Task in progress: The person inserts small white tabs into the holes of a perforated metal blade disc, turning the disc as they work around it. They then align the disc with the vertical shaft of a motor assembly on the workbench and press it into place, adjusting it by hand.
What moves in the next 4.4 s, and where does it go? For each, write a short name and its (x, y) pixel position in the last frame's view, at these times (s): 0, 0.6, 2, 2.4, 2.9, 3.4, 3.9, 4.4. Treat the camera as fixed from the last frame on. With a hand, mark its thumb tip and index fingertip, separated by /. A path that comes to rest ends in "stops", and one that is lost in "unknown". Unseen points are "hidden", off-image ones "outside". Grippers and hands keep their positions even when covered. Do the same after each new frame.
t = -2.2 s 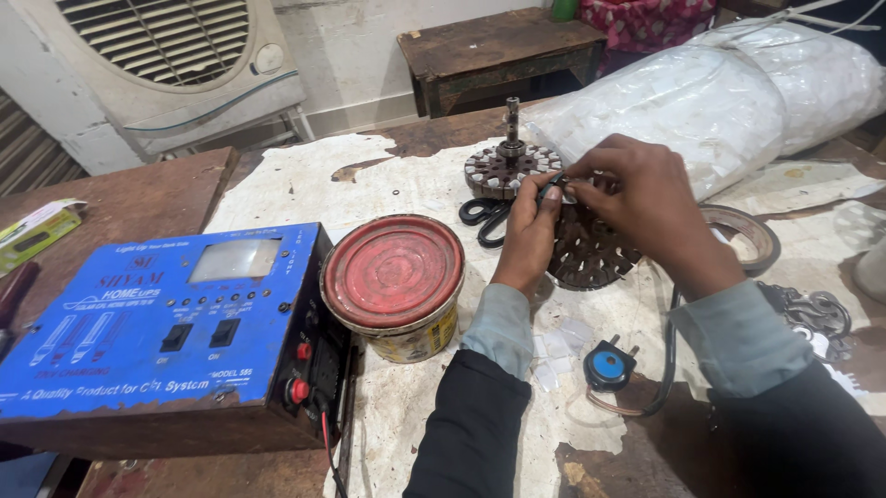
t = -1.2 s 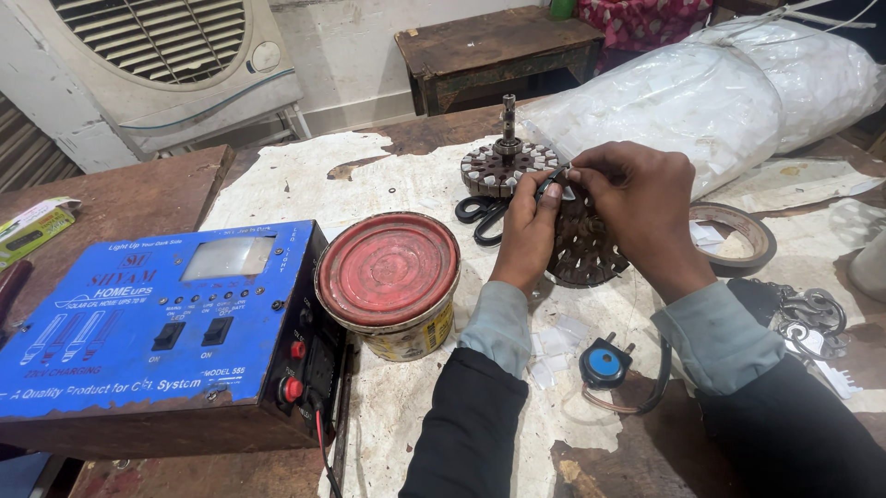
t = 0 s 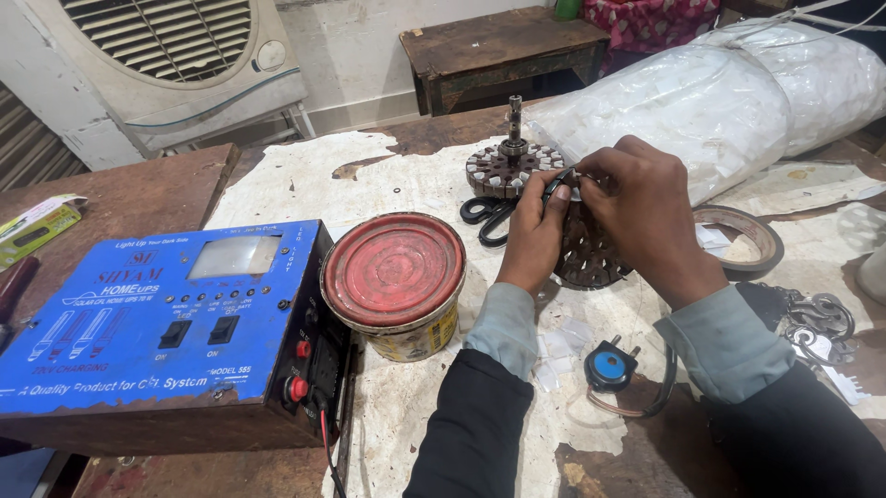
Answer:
right hand: (586, 181)/(582, 164) (573, 179)/(576, 152) (584, 174)/(586, 161) (584, 174)/(590, 165) (573, 185)/(589, 166) (574, 193)/(577, 165) (573, 193)/(569, 176) (580, 184)/(579, 172)

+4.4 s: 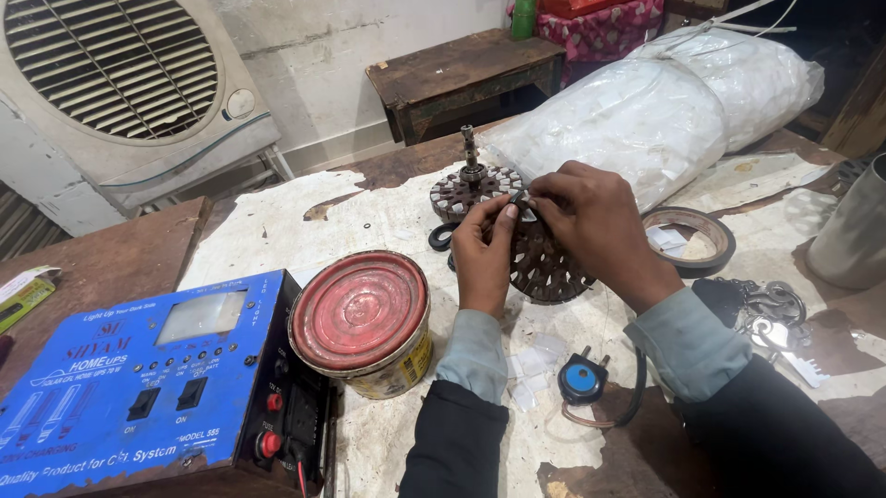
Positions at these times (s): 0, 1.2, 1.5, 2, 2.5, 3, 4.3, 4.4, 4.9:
small white tab: (527, 209) (533, 209) (531, 212) (530, 212) (534, 210) (537, 209) (548, 211) (549, 211) (541, 211)
left hand: (513, 210)/(514, 197) (524, 207)/(523, 192) (521, 208)/(520, 193) (521, 209)/(522, 194) (521, 207)/(524, 194) (525, 206)/(528, 191) (534, 203)/(529, 202) (536, 202)/(532, 199) (521, 203)/(514, 174)
right hand: (536, 199)/(533, 188) (545, 188)/(536, 183) (538, 190)/(532, 182) (534, 193)/(532, 188) (526, 201)/(539, 196) (541, 190)/(542, 181) (541, 198)/(556, 185) (562, 184)/(563, 185) (537, 189)/(536, 180)

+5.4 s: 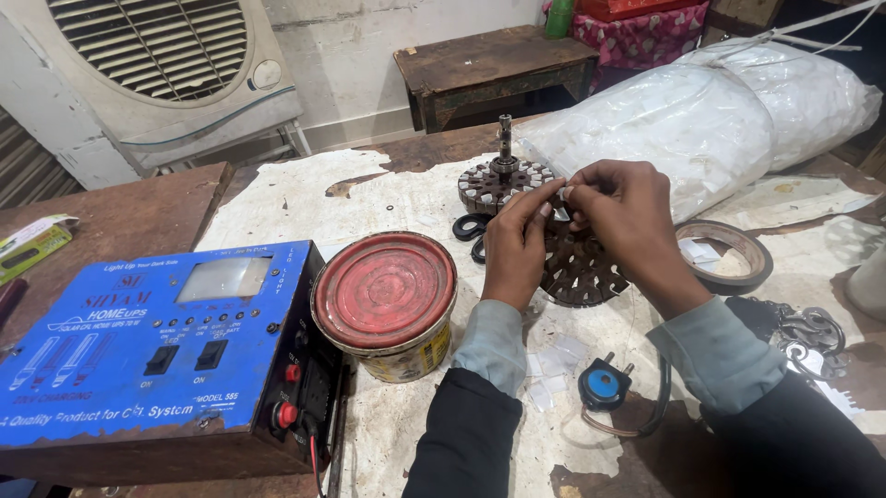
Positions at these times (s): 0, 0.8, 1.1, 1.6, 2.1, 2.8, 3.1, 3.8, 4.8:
dark perforated metal disc: (580, 252) (580, 252) (582, 250) (580, 248) (599, 239) (581, 239) stops
left hand: (544, 207)/(560, 179) (550, 201)/(554, 184) (550, 200)/(555, 179) (540, 205)/(540, 204) (570, 228)/(566, 228) (556, 213)/(553, 213) (557, 214)/(556, 215) (553, 213)/(549, 204) (572, 213)/(551, 208)
right hand: (574, 190)/(572, 191) (580, 206)/(572, 189) (566, 186)/(567, 180) (570, 221)/(567, 207) (594, 214)/(585, 198) (580, 212)/(576, 199) (580, 211)/(574, 198) (574, 217)/(574, 192) (580, 209)/(572, 176)

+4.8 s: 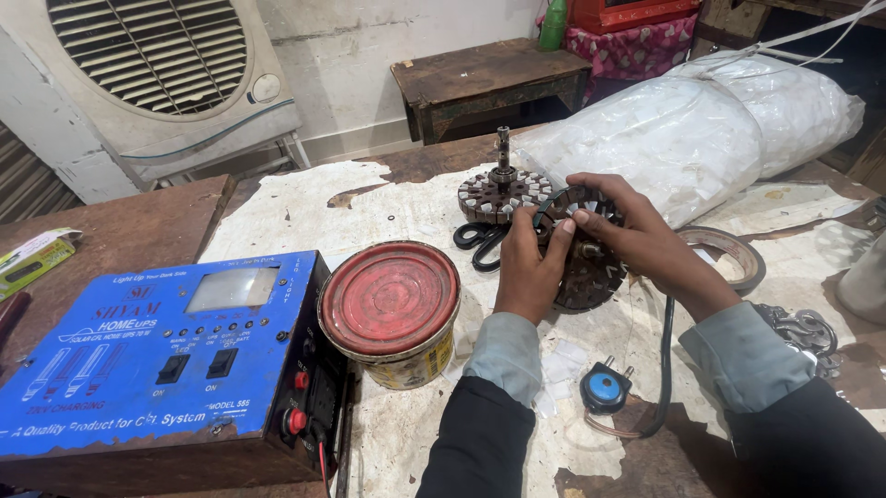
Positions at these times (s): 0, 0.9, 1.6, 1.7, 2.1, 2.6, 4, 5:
dark perforated metal disc: (580, 249) (581, 250) (579, 252) (580, 252) (579, 252) (574, 250) (559, 251) (570, 250)
small white tab: (570, 209) (572, 209) (566, 213) (565, 212) (566, 212) (564, 212) (548, 214) hidden
left hand: (568, 221)/(548, 216) (564, 220)/(548, 218) (552, 218)/(537, 208) (562, 226)/(535, 213) (563, 225)/(546, 226) (523, 207)/(518, 229) (501, 208)/(517, 214) (525, 209)/(548, 213)
right hand: (577, 216)/(568, 185) (573, 226)/(568, 181) (589, 206)/(564, 185) (588, 206)/(564, 185) (586, 210)/(563, 183) (576, 213)/(585, 192) (566, 217)/(578, 191) (566, 220)/(580, 174)

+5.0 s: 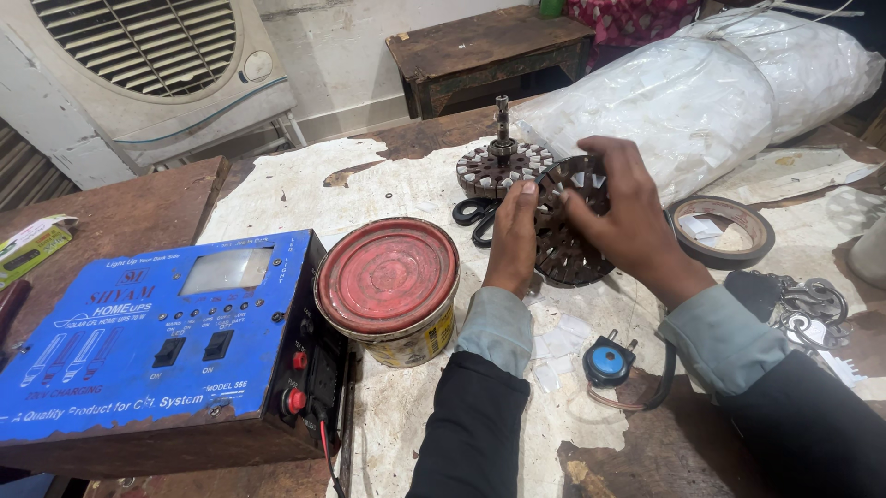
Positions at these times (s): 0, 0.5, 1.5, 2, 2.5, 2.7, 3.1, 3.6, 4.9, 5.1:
dark perforated metal disc: (573, 223) (575, 223) (579, 221) (580, 220) (582, 219) (578, 221) (581, 221) (577, 221) (555, 215) (557, 215)
left hand: (527, 181)/(550, 186) (530, 181)/(553, 187) (531, 184)/(557, 182) (539, 180)/(563, 178) (540, 179)/(568, 182) (538, 181)/(568, 185) (538, 185)/(558, 197) (534, 186)/(555, 195) (503, 179)/(503, 184) (502, 179)/(502, 181)
right hand: (569, 192)/(584, 144) (570, 211)/(563, 185) (577, 182)/(582, 153) (576, 182)/(586, 153) (579, 174)/(583, 151) (578, 179)/(586, 153) (576, 181)/(582, 155) (570, 182)/(581, 158) (552, 303)/(537, 292) (542, 317)/(523, 301)

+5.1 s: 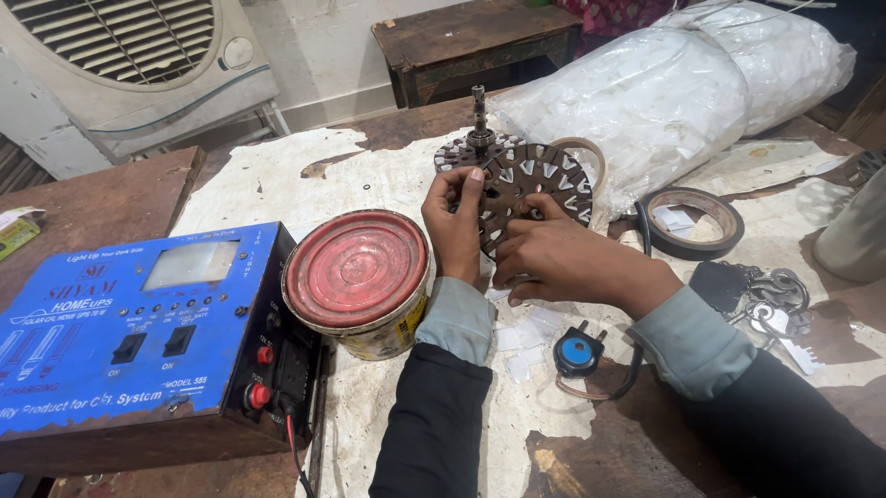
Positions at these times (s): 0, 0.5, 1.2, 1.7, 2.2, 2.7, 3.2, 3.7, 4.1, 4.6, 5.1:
dark perforated metal disc: (533, 206) (527, 207) (535, 210) (529, 208) (534, 207) (546, 203) (544, 203) (549, 203) (543, 217) (546, 223) (552, 225)
small white tab: hidden (492, 268) (532, 166) (521, 179) (526, 181) (538, 187) (522, 183) (563, 169) (563, 164) (558, 166) (545, 162)
left hand: (478, 169)/(478, 172) (473, 174)/(466, 149) (517, 184)/(516, 173) (509, 178)/(511, 177) (515, 178)/(517, 175) (530, 188)/(529, 179) (525, 180)/(525, 167) (526, 193)/(536, 138) (512, 161)/(503, 166) (536, 174)/(542, 152) (536, 176)/(543, 155)
right hand: (516, 308)/(498, 292) (500, 268)/(502, 255) (548, 171)/(544, 157) (538, 178)/(532, 153) (535, 186)/(529, 160) (555, 180)/(543, 176) (535, 213)/(519, 166) (566, 167)/(573, 161) (567, 163)/(570, 161) (564, 161)/(566, 158) (559, 154)/(571, 149)

